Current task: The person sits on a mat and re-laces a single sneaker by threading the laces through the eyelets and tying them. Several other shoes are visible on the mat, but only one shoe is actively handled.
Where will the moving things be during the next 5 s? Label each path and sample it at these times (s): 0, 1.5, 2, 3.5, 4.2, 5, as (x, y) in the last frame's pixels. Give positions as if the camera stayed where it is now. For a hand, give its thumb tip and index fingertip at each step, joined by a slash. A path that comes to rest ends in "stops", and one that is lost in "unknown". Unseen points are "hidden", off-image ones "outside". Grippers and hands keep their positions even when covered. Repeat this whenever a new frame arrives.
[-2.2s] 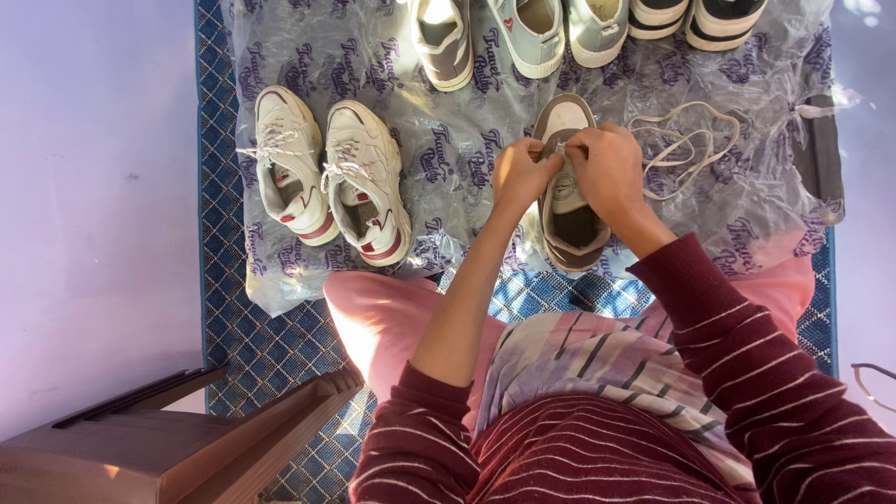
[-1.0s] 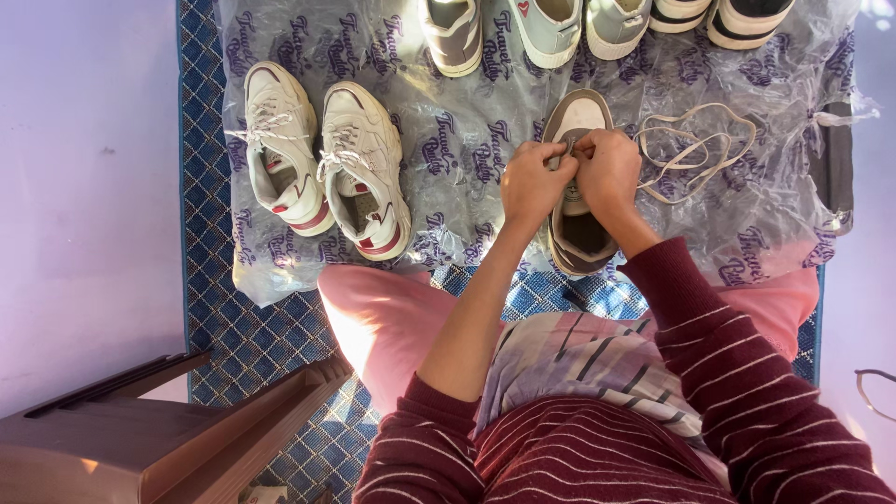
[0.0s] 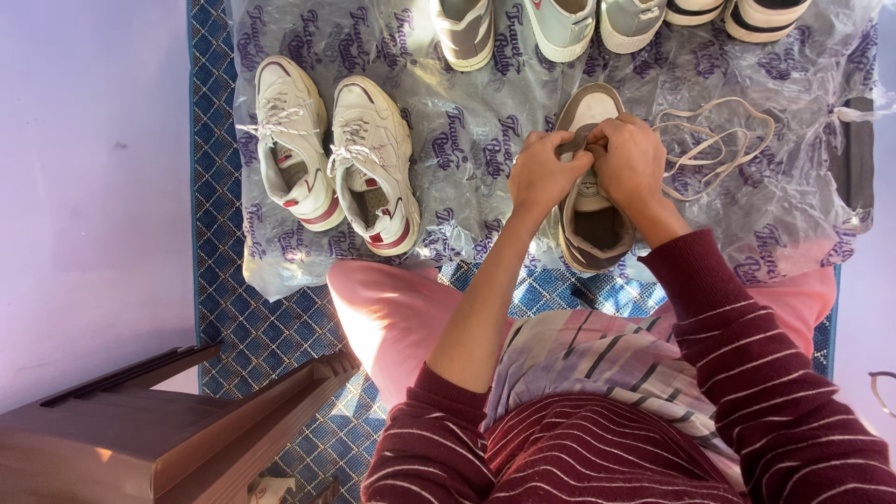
left hand: (588, 156)/(569, 136) (590, 151)/(576, 135) (585, 153)/(571, 137) (577, 134)/(573, 135) stops

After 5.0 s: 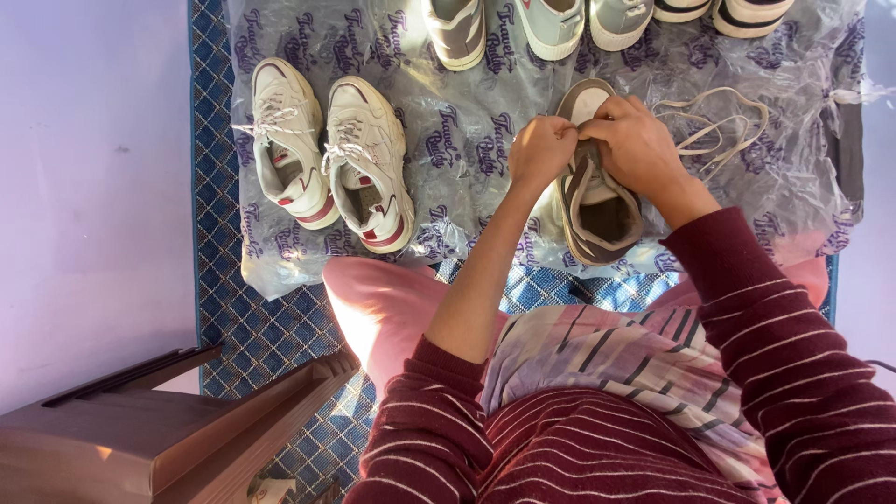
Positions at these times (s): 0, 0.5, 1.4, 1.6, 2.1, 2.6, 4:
white shoelace: (708, 132) (706, 132) (710, 135) (711, 133) (700, 128) (698, 129) (619, 120)
left hand: (569, 133)/(572, 130) (575, 133)/(570, 128) (536, 118)/(531, 132) (536, 118)/(533, 129) (540, 109)/(536, 113) (513, 101)/(505, 99) (524, 102)/(521, 110)
right hand: (599, 141)/(584, 137) (595, 144)/(607, 121) (599, 146)/(611, 123) (601, 141)/(617, 118) (598, 154)/(621, 144) stops

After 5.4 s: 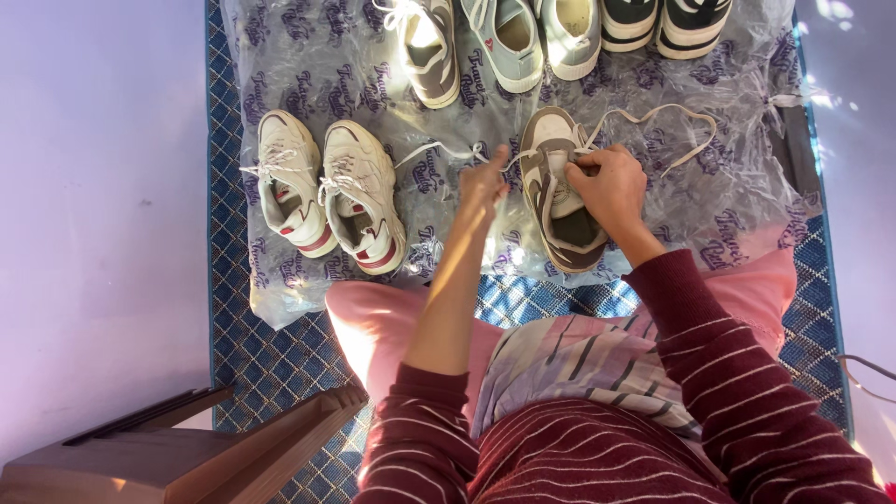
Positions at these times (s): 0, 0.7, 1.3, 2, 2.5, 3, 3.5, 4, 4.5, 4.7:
brown and white sneaker: (563, 192) (564, 191) (570, 193) (577, 201) (688, 144) (699, 356) stops
white shoelace: (582, 148) (572, 149) (580, 132) (592, 153) (683, 75) (720, 82) (744, 69) (765, 49) (841, 3) (839, 15)
left hand: (504, 144)/(495, 166) (472, 143)/(474, 141) (505, 114)/(500, 116) (576, 86)/(571, 75) (659, 30)/(664, 17) outside outside outside outside outside
right hand: (568, 168)/(578, 161) (567, 168)/(580, 162) (591, 131)/(594, 139) (581, 199)/(612, 185) (704, 132)/(719, 135) (814, 7)/(787, 22) outside outside outside outside

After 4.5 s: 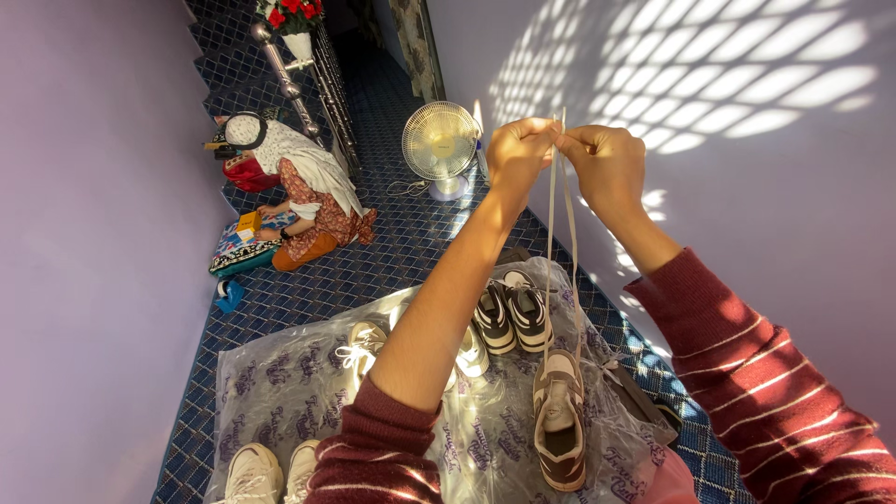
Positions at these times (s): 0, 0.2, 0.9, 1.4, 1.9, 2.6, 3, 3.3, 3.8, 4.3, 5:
brown and white sneaker: (560, 420) (560, 420) (560, 420) (560, 420) (560, 420) (534, 280) (533, 301) (531, 307) (525, 322) stops
white shoelace: (561, 238) (561, 241) (562, 242) (573, 267) (532, 241) (537, 283) (534, 303) (529, 306) (521, 319) stops
left hand: (558, 125)/(560, 132) (561, 120)/(561, 128) (563, 122)/(569, 127) (511, 119)/(511, 120) (537, 252)/(529, 254) (535, 292)/(526, 289) (528, 312)/(522, 312) (492, 298)/(486, 301) (515, 323)/(511, 329) (504, 327)/(502, 335) (522, 340)/(508, 338)
right hand: (559, 137)/(562, 141) (559, 141)/(562, 140) (561, 131)/(568, 134) (593, 135)/(598, 132) (561, 258)/(569, 256) (552, 298)/(560, 291) (546, 314)/(554, 309) (546, 319)/(554, 314) (544, 327)/(548, 323) (541, 327)/(545, 324) (533, 329)/(535, 320)

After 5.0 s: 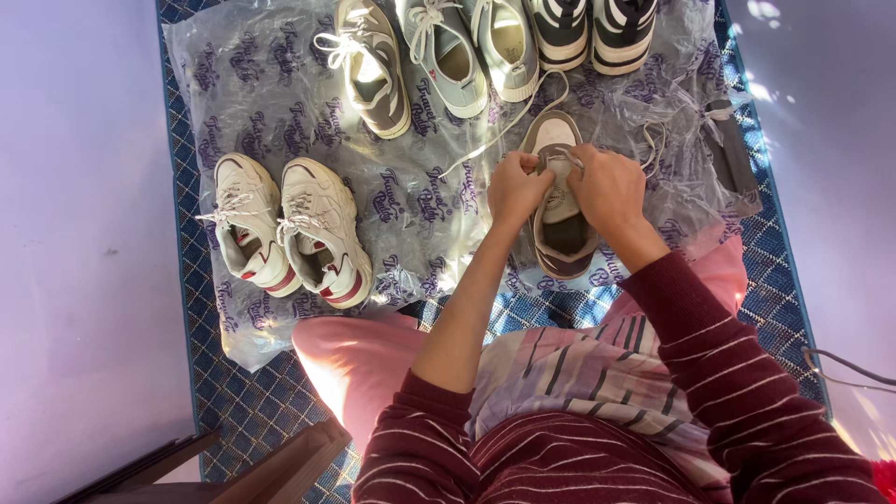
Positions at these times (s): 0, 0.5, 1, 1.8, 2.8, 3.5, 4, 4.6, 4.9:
left hand: (551, 171)/(532, 163) (544, 169)/(538, 161) (540, 165)/(540, 159) (542, 165)/(539, 160) (540, 163)/(541, 156) (543, 163)/(544, 155) (544, 167)/(532, 152) (543, 168)/(531, 157) (541, 156)/(536, 158)
right hand: (572, 169)/(576, 153) (578, 149)/(574, 135) (563, 155)/(564, 138) (574, 149)/(577, 143) (559, 161)/(563, 158) (556, 164)/(559, 158) (559, 162)/(571, 149) (563, 154)/(573, 140) (580, 176)/(594, 177)

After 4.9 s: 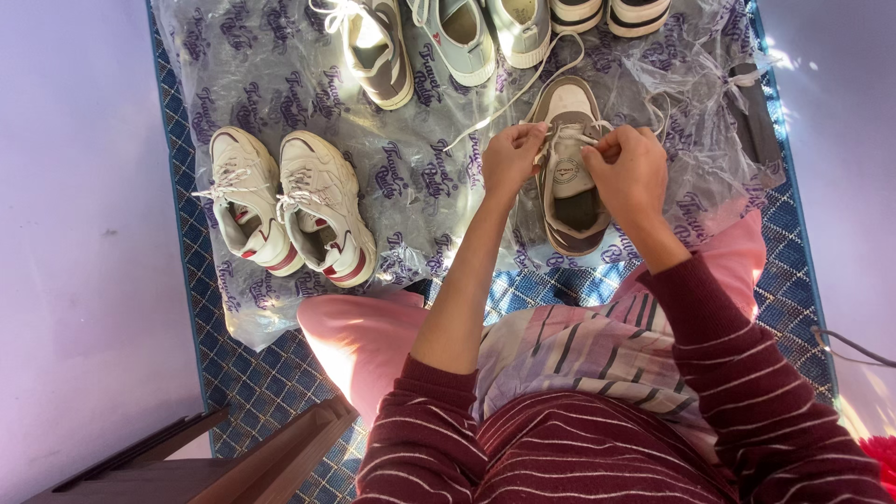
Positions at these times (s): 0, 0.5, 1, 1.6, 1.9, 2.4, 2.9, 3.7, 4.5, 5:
white shoelace: (563, 132) (565, 130) (569, 128) (561, 127) (564, 126) (543, 130) (555, 129) (557, 128) (559, 126) (548, 131)
left hand: (546, 130)/(540, 132) (522, 126)/(516, 130) (544, 137)/(540, 133) (529, 141)/(527, 131) (541, 138)/(540, 132) (482, 137)/(480, 135) (541, 140)/(539, 135) (541, 136)/(538, 131) (543, 140)/(540, 138) (522, 145)/(518, 136)
right hand: (587, 152)/(603, 152) (581, 155)/(596, 152) (577, 158)/(592, 155) (575, 161)/(591, 155) stops

